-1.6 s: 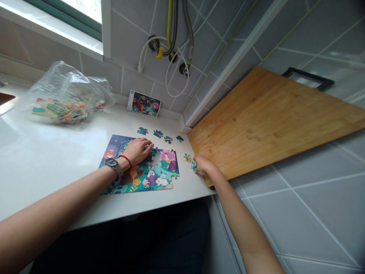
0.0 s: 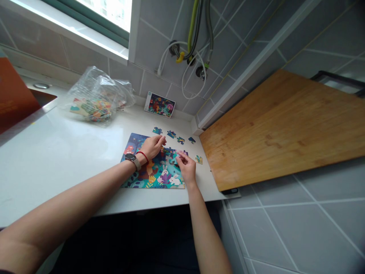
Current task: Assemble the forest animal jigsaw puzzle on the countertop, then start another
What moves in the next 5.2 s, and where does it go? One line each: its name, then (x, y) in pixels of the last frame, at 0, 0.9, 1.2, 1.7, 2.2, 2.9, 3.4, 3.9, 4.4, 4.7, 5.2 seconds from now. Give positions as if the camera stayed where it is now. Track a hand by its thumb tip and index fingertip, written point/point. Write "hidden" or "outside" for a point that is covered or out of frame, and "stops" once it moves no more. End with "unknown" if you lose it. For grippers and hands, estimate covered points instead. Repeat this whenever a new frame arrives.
left hand: (165, 136)/(165, 144) (168, 142)/(166, 145) (169, 153)/(168, 143) (168, 155)/(168, 142) (143, 120)/(151, 126) (145, 119)/(153, 130) (147, 121)/(154, 132) (151, 123)/(156, 134) (155, 125)/(155, 138) stops
right hand: (176, 157)/(177, 152) (176, 156)/(172, 152) (173, 158)/(171, 155) (173, 159)/(171, 156) (202, 157)/(200, 155) (210, 162)/(203, 157) (213, 163)/(209, 158) (198, 156)/(197, 153) (188, 141)/(191, 138) (189, 143)/(191, 141) (188, 142)/(188, 140)

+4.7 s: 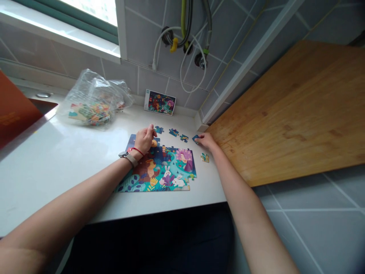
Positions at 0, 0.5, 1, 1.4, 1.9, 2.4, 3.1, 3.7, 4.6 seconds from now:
dark blue edge puzzle piece: (196, 139) (191, 142) (192, 141) (197, 137) (199, 137) (201, 137) (208, 134) stops
blue-teal puzzle piece: (159, 129) (159, 129) (159, 129) (159, 129) (158, 129) (159, 130) (159, 127) (158, 149) (144, 171)
left hand: (154, 124)/(156, 137) (152, 123)/(156, 137) (140, 118)/(149, 129) (148, 124)/(150, 124) (162, 133)/(157, 127) (157, 133)/(158, 129) (164, 129)/(157, 124) (162, 147)/(155, 147) (139, 165)/(134, 168)
right hand: (193, 140)/(196, 138) (192, 139)/(192, 137) (194, 139)/(192, 136) (198, 137)/(197, 134) (200, 137)/(198, 134) (202, 137)/(199, 134) (209, 134)/(209, 135) (209, 135)/(210, 131) (209, 135)/(209, 135)

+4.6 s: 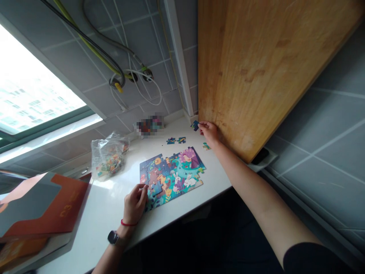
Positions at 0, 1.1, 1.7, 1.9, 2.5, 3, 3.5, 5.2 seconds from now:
yellow-green corner puzzle piece: (206, 146) (206, 146) (208, 148) (207, 155) (201, 171) (201, 171) (201, 174) (204, 176)
dark blue edge puzzle piece: (196, 126) (194, 142) (195, 150) stops
left hand: (148, 186)/(148, 189) (145, 186)/(146, 188) (145, 186)/(147, 188) (144, 186)/(146, 188) (201, 194)/(203, 178) (201, 191)/(204, 175) (197, 184)/(200, 178) (172, 196)/(173, 193)
right hand: (197, 124)/(198, 124) (194, 134)/(195, 136) (208, 151)/(207, 144) (209, 161)/(206, 153) (208, 180)/(203, 178) (208, 179)/(204, 178) (207, 180)/(200, 177) unknown

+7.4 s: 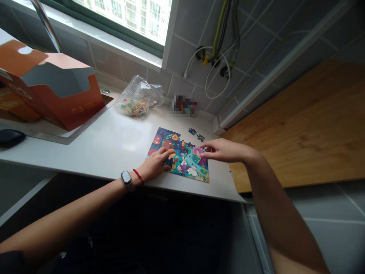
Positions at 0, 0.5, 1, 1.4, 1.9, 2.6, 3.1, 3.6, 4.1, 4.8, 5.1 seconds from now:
blue-teal puzzle piece: (169, 158) (187, 135) (188, 135) (191, 139) stops
left hand: (169, 165)/(176, 155) (189, 131)/(188, 133) (186, 129)/(187, 131) (185, 127)/(186, 128) (185, 140)/(188, 140) (184, 141)/(188, 141) (185, 141)/(188, 141) (182, 139)/(188, 141) (180, 139)/(188, 141) (181, 133)/(188, 133) (178, 125)/(183, 123)
right hand: (202, 159)/(201, 152) (196, 132)/(193, 130) (192, 135)/(190, 132) (195, 137)/(193, 135) (190, 141)/(189, 138) (197, 138)/(193, 135) (197, 138)/(192, 136) (198, 139)/(194, 136) (197, 139)/(194, 136) (201, 140)/(202, 135) (199, 138)/(200, 133)

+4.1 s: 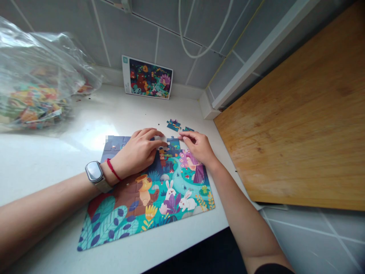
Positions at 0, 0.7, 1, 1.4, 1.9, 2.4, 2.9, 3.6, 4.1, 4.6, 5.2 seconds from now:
dark blue edge puzzle piece: hidden (202, 157) (202, 157) (202, 157) (202, 157) (203, 156) (199, 143) (194, 142) (194, 143) stops
blue puzzle piece with pink marks: (174, 125) (174, 125) (174, 125) (174, 125) (174, 125) (174, 125) (174, 125) (174, 125) (174, 125) (189, 128) (191, 130)
left hand: (154, 148)/(169, 147) (152, 139)/(164, 135) (142, 127)/(151, 118) (144, 126)/(152, 120) (147, 128)/(155, 127) (149, 130)/(156, 132) stops
right hand: (183, 137)/(177, 134) (189, 137)/(190, 128) (186, 133)/(186, 124) (176, 131)/(177, 121) (196, 132)/(197, 125) (201, 164)/(203, 149) (198, 139)/(199, 139) (192, 147)/(193, 141) (192, 147)/(197, 140) (186, 132)/(191, 120) (192, 126)/(195, 121)

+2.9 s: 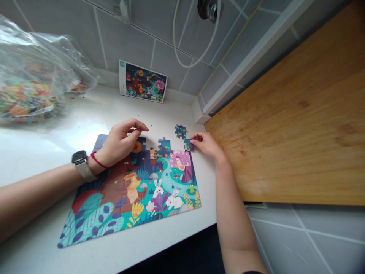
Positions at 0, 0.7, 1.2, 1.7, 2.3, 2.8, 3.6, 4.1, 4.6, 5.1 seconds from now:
blue puzzle piece with pink marks: (180, 132) (180, 132) (180, 132) (180, 130) (182, 133) (155, 138) (153, 142) (152, 141) (149, 136) (146, 131)
blue puzzle piece with yellow streak: (181, 130) (181, 130) (181, 130) (182, 129) hidden hidden (178, 143) (177, 141) (157, 140) (137, 118)
left hand: (141, 130)/(147, 132) (142, 131)/(147, 133) (142, 132)/(147, 134) (142, 132)/(148, 134) (142, 132)/(148, 134) (157, 142)/(158, 136) (152, 135)/(154, 133) (149, 133)/(154, 133) (159, 143)/(157, 144) (140, 116)/(133, 120)
right hand: (188, 142)/(189, 141) (182, 148)/(184, 143) (182, 148)/(187, 142) (177, 135)/(182, 124) (183, 129)/(186, 125) (157, 142)/(163, 137) (174, 139)/(176, 135) (177, 137)/(180, 131) (161, 136)/(166, 135) (165, 149)/(162, 136)

